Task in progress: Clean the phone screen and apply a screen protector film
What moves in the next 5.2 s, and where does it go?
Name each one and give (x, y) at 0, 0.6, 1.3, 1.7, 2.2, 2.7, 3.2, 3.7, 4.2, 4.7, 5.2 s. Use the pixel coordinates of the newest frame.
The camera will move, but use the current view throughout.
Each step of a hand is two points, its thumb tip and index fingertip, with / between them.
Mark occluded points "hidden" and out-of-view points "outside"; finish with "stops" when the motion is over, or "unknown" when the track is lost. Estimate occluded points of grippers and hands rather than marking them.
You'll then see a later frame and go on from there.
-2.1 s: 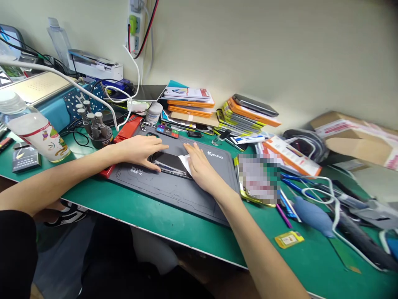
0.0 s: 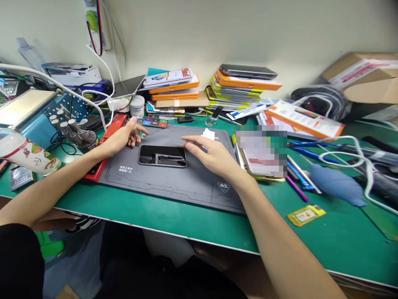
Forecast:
black smartphone: (162, 156) (166, 159) (166, 158) (168, 159) (166, 159) (167, 160) (154, 165) (155, 162) (157, 162) stops
white cleaning wipe: (208, 135) (208, 135) (208, 135) (208, 135) (206, 142) (172, 151) (149, 157) (154, 158) (139, 160) (140, 154) (147, 157)
left hand: (138, 116)/(146, 136) (138, 118)/(146, 138) (144, 143)/(142, 114) (144, 142)/(141, 114) (145, 138)/(143, 143) (143, 174)/(149, 150) (146, 174)/(149, 153) (145, 173)/(148, 153) (144, 151)/(142, 148) (147, 135)/(131, 145) (148, 138)/(132, 147)
right hand: (185, 147)/(179, 140) (183, 170)/(173, 148) (183, 169)/(175, 145) (187, 170)/(176, 149) (204, 137)/(203, 134) (182, 149)/(181, 151) (153, 157)/(151, 161) (161, 156)/(161, 158) (147, 159)/(147, 162) (148, 157)/(147, 161) (153, 160)/(153, 161)

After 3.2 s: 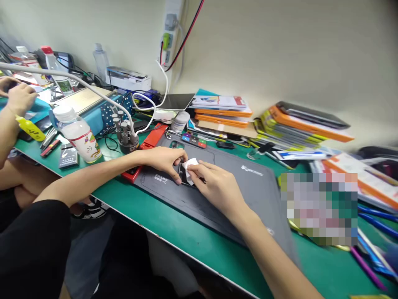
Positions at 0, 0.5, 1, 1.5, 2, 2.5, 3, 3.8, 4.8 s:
black smartphone: (187, 177) (190, 174) (194, 175) (199, 175) stops
white cleaning wipe: (190, 169) (194, 170) (177, 168) (179, 163) (186, 168) (190, 166) (197, 165) (212, 169) (229, 179)
left hand: (179, 183)/(182, 163) (179, 182)/(182, 163) (185, 160)/(179, 156) (194, 146)/(170, 151) (192, 149)/(170, 152) (193, 150)/(170, 152) (192, 151)/(170, 151) (177, 141)/(181, 137) (179, 155)/(187, 134)
right hand: (190, 169)/(185, 172) (199, 170)/(197, 172) (183, 169)/(180, 171) (183, 167)/(180, 170) (189, 171)/(186, 172) (189, 176)/(185, 169) (184, 178)/(187, 166) (199, 180)/(200, 171) (220, 190)/(217, 178)

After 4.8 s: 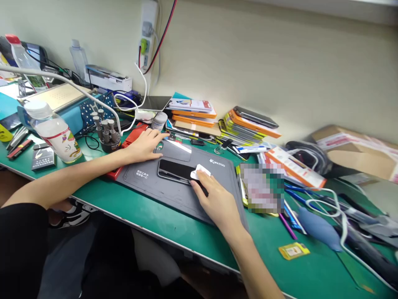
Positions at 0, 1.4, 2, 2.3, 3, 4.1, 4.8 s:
white cleaning wipe: (201, 172) (224, 161) stops
glass screen protector: (174, 149) (195, 155) (201, 152) (194, 157) (187, 168) (186, 168) (184, 170)
clear backing film: hidden (197, 161) (216, 165) (228, 164) stops
left hand: (161, 154)/(167, 135) (171, 162)/(173, 155) (170, 163)/(176, 153) (170, 143)/(171, 141) (165, 169)/(171, 155) (160, 176)/(172, 158) (161, 176)/(172, 157)
right hand: (195, 183)/(193, 173) (225, 154)/(203, 163) (219, 163)/(210, 157) (205, 171)/(203, 158) (198, 178)/(196, 162) (197, 181)/(193, 162) (196, 182)/(192, 165)

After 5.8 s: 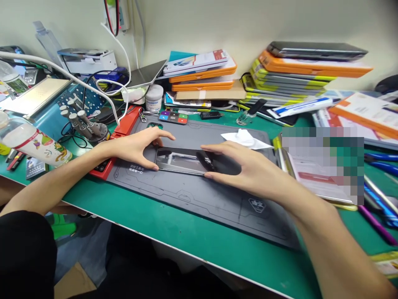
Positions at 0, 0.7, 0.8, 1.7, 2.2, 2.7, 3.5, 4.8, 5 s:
left hand: (156, 170)/(173, 140) (157, 170)/(173, 144) (157, 170)/(173, 145) (142, 145)/(162, 147) (144, 146)/(157, 154) (147, 146)/(158, 154) (146, 146)/(158, 154) (156, 146)/(161, 152) (159, 148)/(163, 150)

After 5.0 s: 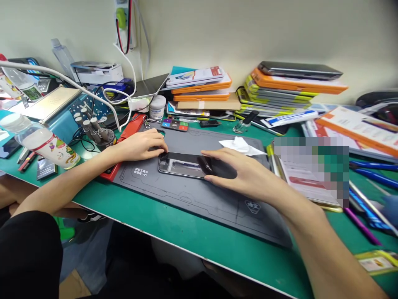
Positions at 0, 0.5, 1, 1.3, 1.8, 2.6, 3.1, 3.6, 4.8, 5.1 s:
left hand: (163, 152)/(166, 154) (166, 155)/(163, 154) (166, 150)/(163, 153) (167, 151)/(163, 153) (165, 150)/(162, 152) (167, 151)/(163, 153) (167, 155)/(165, 154) (167, 176)/(165, 155) stops

